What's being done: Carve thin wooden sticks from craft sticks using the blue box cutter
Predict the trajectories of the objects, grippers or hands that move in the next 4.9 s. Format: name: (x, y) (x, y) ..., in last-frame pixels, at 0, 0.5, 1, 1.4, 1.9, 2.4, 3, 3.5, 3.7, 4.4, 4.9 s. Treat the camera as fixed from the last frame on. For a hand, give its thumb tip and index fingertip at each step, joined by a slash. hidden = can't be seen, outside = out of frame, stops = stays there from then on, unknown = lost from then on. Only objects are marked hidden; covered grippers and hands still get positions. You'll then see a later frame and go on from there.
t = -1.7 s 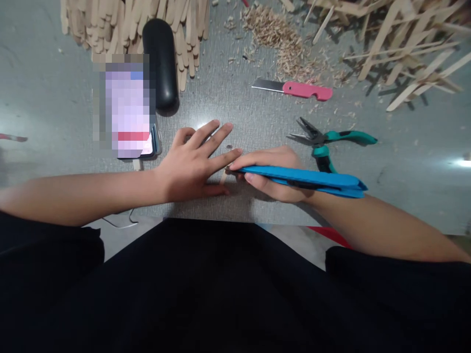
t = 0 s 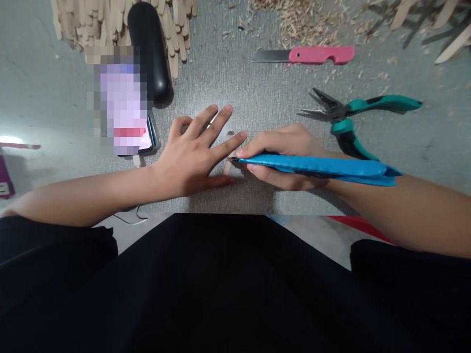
blue box cutter: (315, 167) (316, 166) (294, 208) (291, 208) (304, 201) (300, 209) (299, 208) (301, 209) (304, 209) stops
right hand: (246, 164)/(242, 166) (248, 165)/(243, 166) (241, 183)/(246, 190) (245, 183)/(241, 192) (241, 179)/(239, 189) (248, 184)/(246, 195) (246, 180)/(244, 192) stops

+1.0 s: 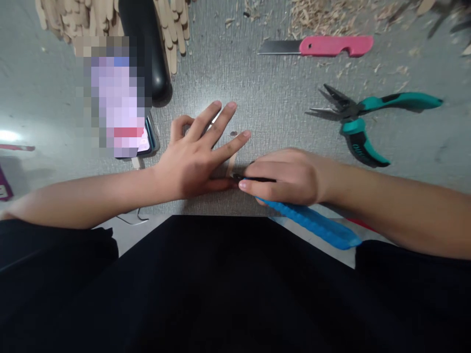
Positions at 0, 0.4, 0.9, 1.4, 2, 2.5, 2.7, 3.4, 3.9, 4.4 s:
blue box cutter: (298, 214) (296, 214) (310, 209) (305, 217) (304, 216) (306, 216) (309, 216) (310, 214) stops

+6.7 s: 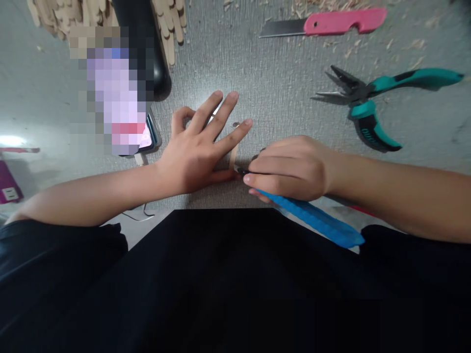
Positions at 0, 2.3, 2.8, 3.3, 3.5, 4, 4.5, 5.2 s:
blue box cutter: (302, 211) outside (279, 136) (262, 149) stops
thin wooden craft stick: (234, 154) (234, 143) stops
left hand: (229, 167)/(250, 124) (214, 142)/(215, 149) (215, 141)/(214, 146) (217, 142)/(213, 147) (217, 141)/(213, 146) (217, 142)/(212, 147) (219, 142)/(212, 148) (221, 141)/(213, 148)
right hand: (248, 186)/(250, 185) (335, 100)/(383, 24) (264, 151)/(265, 138) (246, 155)/(266, 146) stops

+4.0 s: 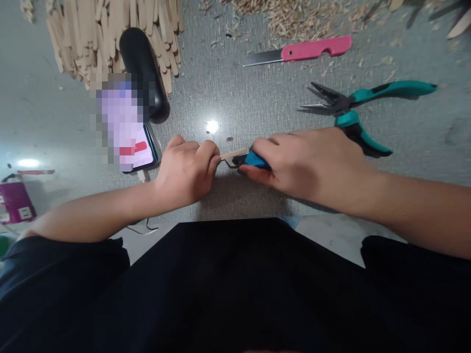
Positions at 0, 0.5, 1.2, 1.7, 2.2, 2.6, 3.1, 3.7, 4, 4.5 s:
blue box cutter: (255, 159) (256, 159) (255, 158) (246, 159) (243, 157) (243, 157) (243, 157) (243, 158) (243, 158) (249, 158)
left hand: (214, 156)/(210, 161) (215, 156)/(210, 162) (217, 155)/(211, 161) (214, 156)/(209, 164) (211, 154)/(206, 162) (212, 155)/(203, 163) (209, 156)/(202, 163) (209, 157)/(199, 164) stops
right hand: (240, 166)/(262, 158) (240, 165)/(262, 159) (241, 166)/(262, 160) (233, 161)/(251, 152) (227, 161)/(249, 152) (230, 160)/(256, 153) (229, 163)/(255, 154) (230, 166)/(253, 155) (228, 167)/(253, 155) (234, 163)/(258, 153)

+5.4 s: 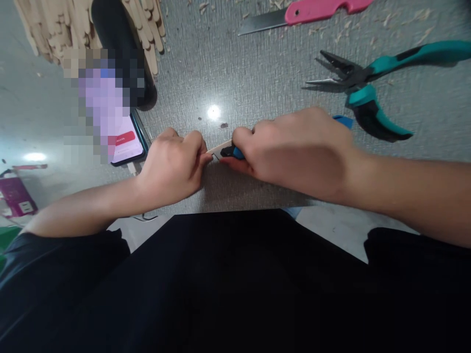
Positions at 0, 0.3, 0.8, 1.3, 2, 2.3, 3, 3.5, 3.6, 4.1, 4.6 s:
blue box cutter: (238, 152) (238, 152) (238, 150) (241, 151) (243, 152) (242, 153) (240, 152) (238, 151) (241, 151) (260, 146) (246, 171)
thin wooden craft stick: (220, 147) (219, 148) (219, 147) (219, 148) (220, 149) (220, 149) (220, 149) (220, 147) (220, 150) (224, 137) (222, 163)
left hand: (204, 155)/(199, 161) (204, 154)/(196, 160) (202, 155)/(193, 160) (201, 155)/(194, 160) (203, 153)/(195, 159) (204, 154)/(196, 160) (203, 155)/(196, 160) (202, 154)/(195, 159) (201, 155)/(195, 160) (213, 148)/(202, 160) (221, 162)/(214, 172)
right hand: (222, 158)/(249, 145) (220, 157)/(247, 143) (224, 154)/(248, 143) (223, 160)/(254, 146) (225, 161)/(253, 146) (224, 159)/(255, 147) (223, 161)/(253, 144) (220, 159)/(250, 142) (222, 161)/(250, 142) (234, 149)/(232, 137) (237, 156)/(231, 158)

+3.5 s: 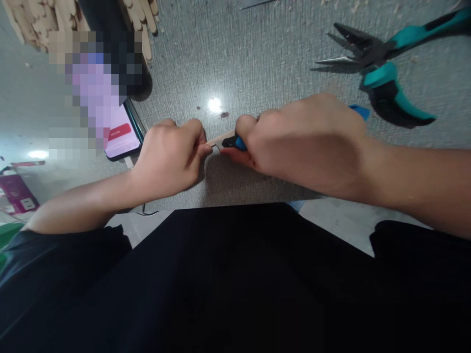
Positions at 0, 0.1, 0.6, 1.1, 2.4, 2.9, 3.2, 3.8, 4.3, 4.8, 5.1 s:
blue box cutter: (240, 142) (243, 143) (264, 136) (248, 163) (245, 143) (243, 143) (241, 144) (242, 144) (243, 143) (243, 142) (248, 142)
thin wooden craft stick: (221, 138) (221, 142) (224, 126) (223, 155) (227, 136) (225, 135) (224, 136) stops
left hand: (201, 147)/(195, 152) (201, 148)/(194, 153) (213, 139)/(202, 152) (222, 154)/(215, 165) (212, 141)/(205, 152) (207, 145)/(201, 153) (205, 146)/(199, 155) (205, 147)/(200, 154) (203, 149)/(197, 155) (200, 149)/(194, 156) (203, 148)/(195, 159)
right hand: (221, 152)/(253, 133) (223, 153)/(253, 133) (236, 140)/(234, 128) (238, 147)/(232, 150) (230, 147)/(262, 141) (225, 150)/(259, 139) (221, 149)/(255, 141) (223, 152)/(257, 141) (221, 151)/(259, 139) (222, 150)/(259, 138) (228, 154)/(262, 139)

